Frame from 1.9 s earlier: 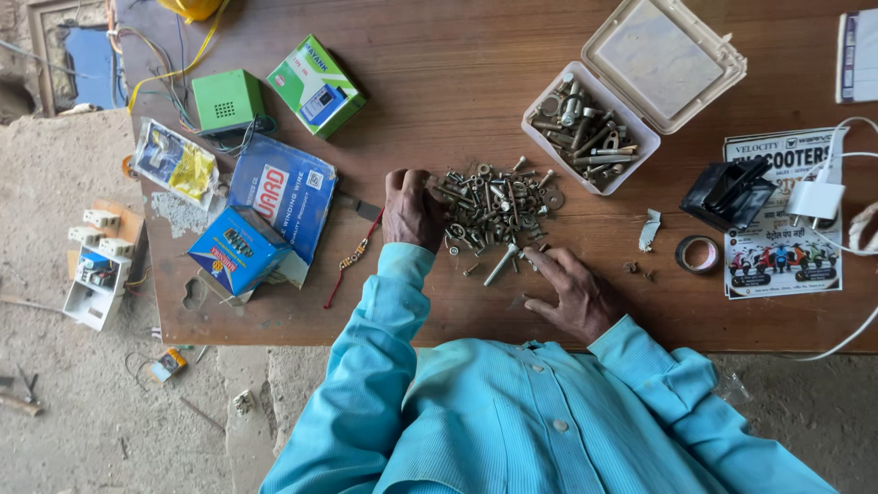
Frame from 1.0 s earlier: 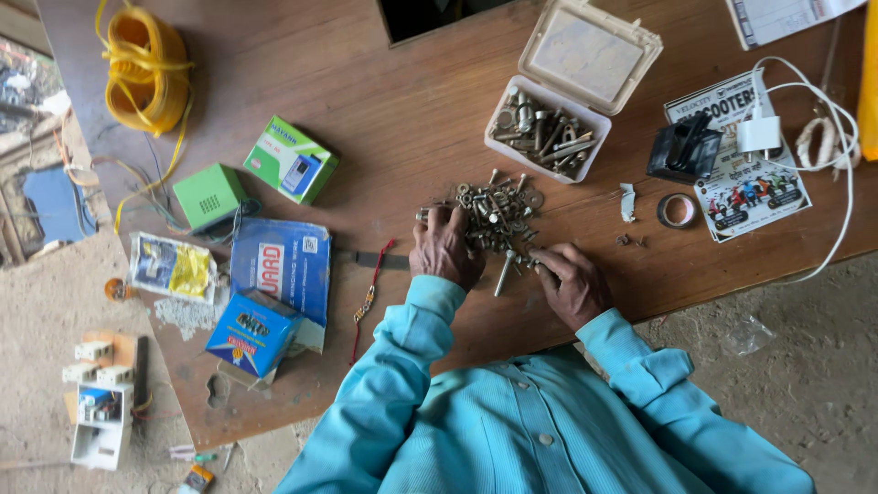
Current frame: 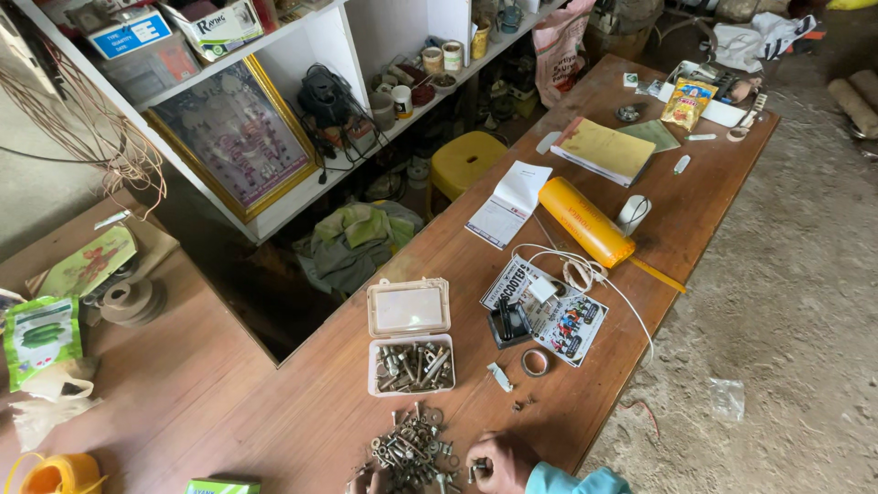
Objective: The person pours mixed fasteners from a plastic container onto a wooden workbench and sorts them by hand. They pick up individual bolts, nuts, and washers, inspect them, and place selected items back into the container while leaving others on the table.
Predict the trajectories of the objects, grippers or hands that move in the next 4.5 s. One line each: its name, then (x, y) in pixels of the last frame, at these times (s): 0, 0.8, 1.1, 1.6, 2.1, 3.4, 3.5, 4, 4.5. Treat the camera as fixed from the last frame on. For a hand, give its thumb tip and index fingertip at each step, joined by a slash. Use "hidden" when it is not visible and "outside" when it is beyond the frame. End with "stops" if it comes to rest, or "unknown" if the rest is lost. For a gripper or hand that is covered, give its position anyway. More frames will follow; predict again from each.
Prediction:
long silver bolt: (442, 484) (442, 484) (442, 484) (442, 484) (442, 484) (459, 416) (449, 390) (441, 379) (437, 374)
right hand: (480, 474)/(477, 467) (454, 390)/(445, 382) (473, 379)/(463, 363) (488, 485)/(474, 454) outside/(485, 487) (462, 422)/(467, 418) (458, 395)/(461, 389) (457, 397)/(447, 387) (457, 394)/(448, 386)

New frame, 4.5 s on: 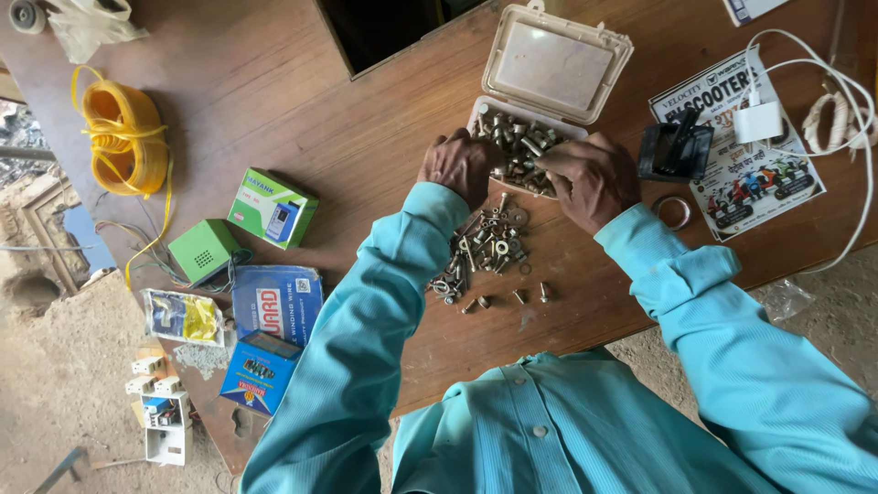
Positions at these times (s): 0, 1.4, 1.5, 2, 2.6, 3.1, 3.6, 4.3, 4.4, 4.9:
long silver bolt: (535, 148) (533, 167) stops
left hand: (477, 169)/(499, 159) (462, 271)/(457, 245) (466, 266)/(461, 242) (465, 256)/(462, 241) (520, 273)/(537, 252) (429, 281)/(436, 263) (462, 302)/(438, 251) (463, 280)/(449, 263) (462, 280)/(449, 264) (478, 276)/(471, 261)
right hand: (548, 176)/(540, 163) (531, 265)/(525, 274) (529, 263)/(520, 271) (527, 246)/(508, 248) (527, 235)/(506, 241) (535, 133)/(524, 142) (515, 288)/(504, 244) (496, 301)/(493, 293) (503, 288)/(491, 282) (522, 243)/(496, 252)

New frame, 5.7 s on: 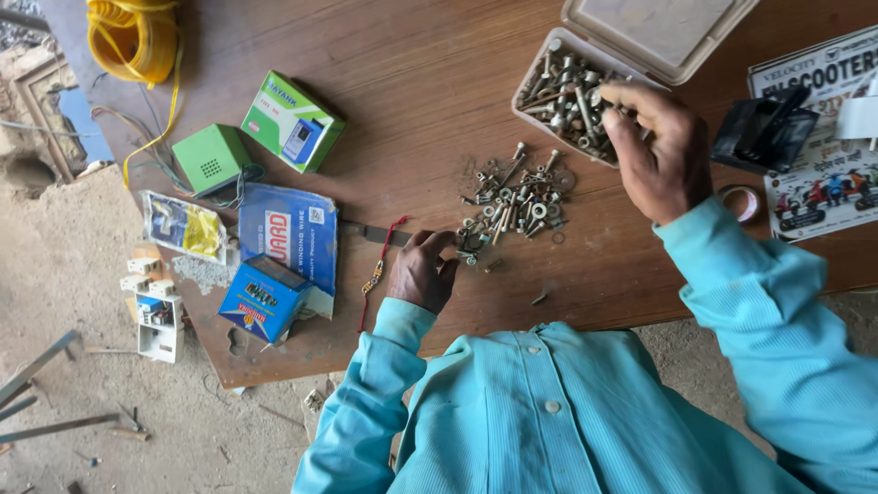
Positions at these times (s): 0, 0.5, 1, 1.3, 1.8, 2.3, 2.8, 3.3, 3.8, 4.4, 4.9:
left hand: (457, 264)/(455, 235) (478, 248)/(474, 227) (476, 244)/(475, 226) (493, 242)/(491, 232) (558, 224)/(568, 180) (507, 222)/(516, 197) (498, 204)/(506, 195) (562, 75)/(578, 62) (525, 111)/(549, 98) (561, 92)/(576, 80) (537, 121)/(545, 106)
right hand: (611, 123)/(605, 104) (538, 300)/(537, 292) (542, 236)/(527, 235) (542, 224)/(521, 231) (588, 230)/(575, 226) (548, 226)/(556, 215) (557, 217)/(564, 208) (561, 220)/(575, 226) (608, 122)/(611, 114) (607, 142)/(602, 130) (622, 161)/(610, 151)

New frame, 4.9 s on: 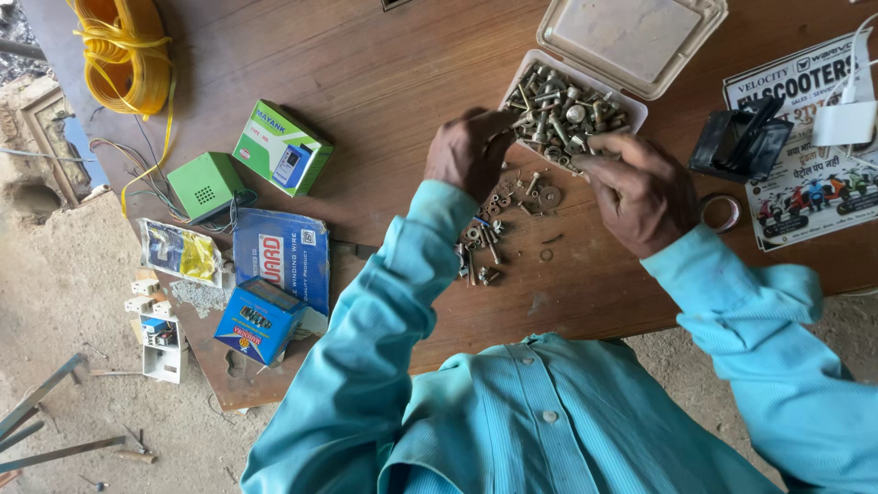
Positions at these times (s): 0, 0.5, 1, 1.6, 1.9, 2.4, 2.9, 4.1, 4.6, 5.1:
left hand: (508, 136)/(515, 121) (515, 176)/(510, 169) (540, 189)/(543, 178) (476, 148)/(483, 140) (467, 201)/(462, 193) (464, 214)/(473, 191) (467, 214)/(470, 193) (471, 202)/(460, 203) (457, 226)/(446, 226) (423, 250)/(425, 230)
right hand: (592, 170)/(581, 161) (547, 201)/(555, 183) (594, 168)/(606, 167) (575, 213)/(575, 201) (511, 217)/(509, 202) (503, 211)/(494, 202) (514, 208)/(513, 201) (546, 211)/(546, 199) (554, 221)/(554, 205) (519, 266)/(516, 246)

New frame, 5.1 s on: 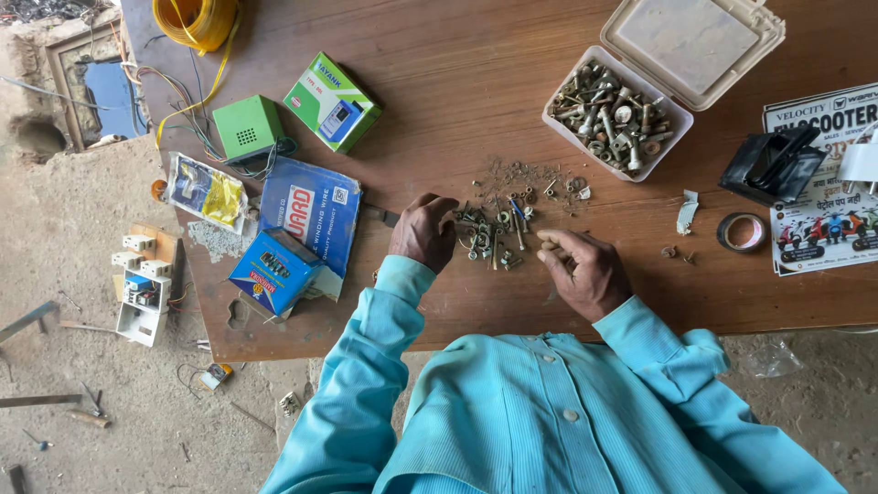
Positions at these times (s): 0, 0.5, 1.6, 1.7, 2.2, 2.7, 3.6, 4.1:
small rusty screw: (689, 258) (689, 258) (689, 258) (689, 258) (683, 247) (663, 240) (681, 249) (677, 259)
small metal nut: hidden hidden hidden hidden hidden hidden (607, 259) (656, 248)
left hand: (450, 223)/(455, 204) (485, 201)/(489, 196) (546, 254)/(553, 253) (554, 257)/(560, 259) (573, 260)/(584, 254) (577, 256)/(587, 252) (604, 260)/(609, 258) (653, 248)/(658, 243)
right hand: (543, 254)/(544, 235) (540, 278)/(541, 264) (620, 282)/(624, 277) (641, 271)/(650, 267) (655, 257)/(672, 248) (641, 247)/(653, 238) (668, 255)/(667, 256) (675, 272)/(671, 265)

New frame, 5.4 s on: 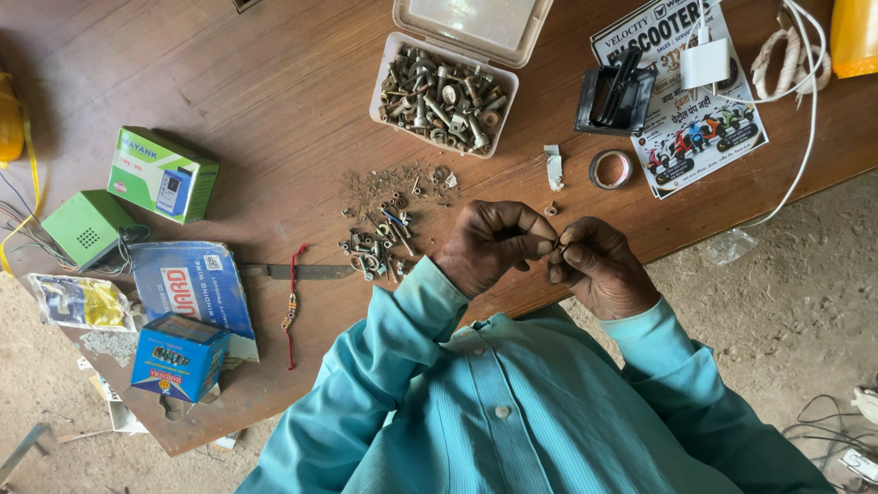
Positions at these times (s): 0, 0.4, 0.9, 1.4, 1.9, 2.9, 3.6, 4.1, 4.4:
small rusty screw: (560, 246) (555, 239) (555, 237) (554, 231) (551, 228) (548, 229) (547, 226) (541, 225) (529, 225)
small metal nut: (553, 244) (548, 237) (548, 236) (548, 230) (545, 228) (544, 229) (543, 227) (538, 225) (525, 226)
left hand: (543, 242)/(549, 240) (542, 236)/(545, 238) (543, 234)/(545, 237) (543, 231)/(545, 232) (540, 230)/(542, 231) (540, 228)/(543, 230) (537, 234)/(537, 222) (532, 236)/(537, 219) (517, 234)/(523, 222)
right hand: (574, 248)/(569, 239) (559, 249)/(560, 234) (553, 248)/(557, 230) (557, 243)/(558, 225) (552, 241)/(555, 222) (552, 239)/(551, 216) (556, 233)/(555, 217) (548, 235)/(550, 220) (536, 234)/(538, 220)

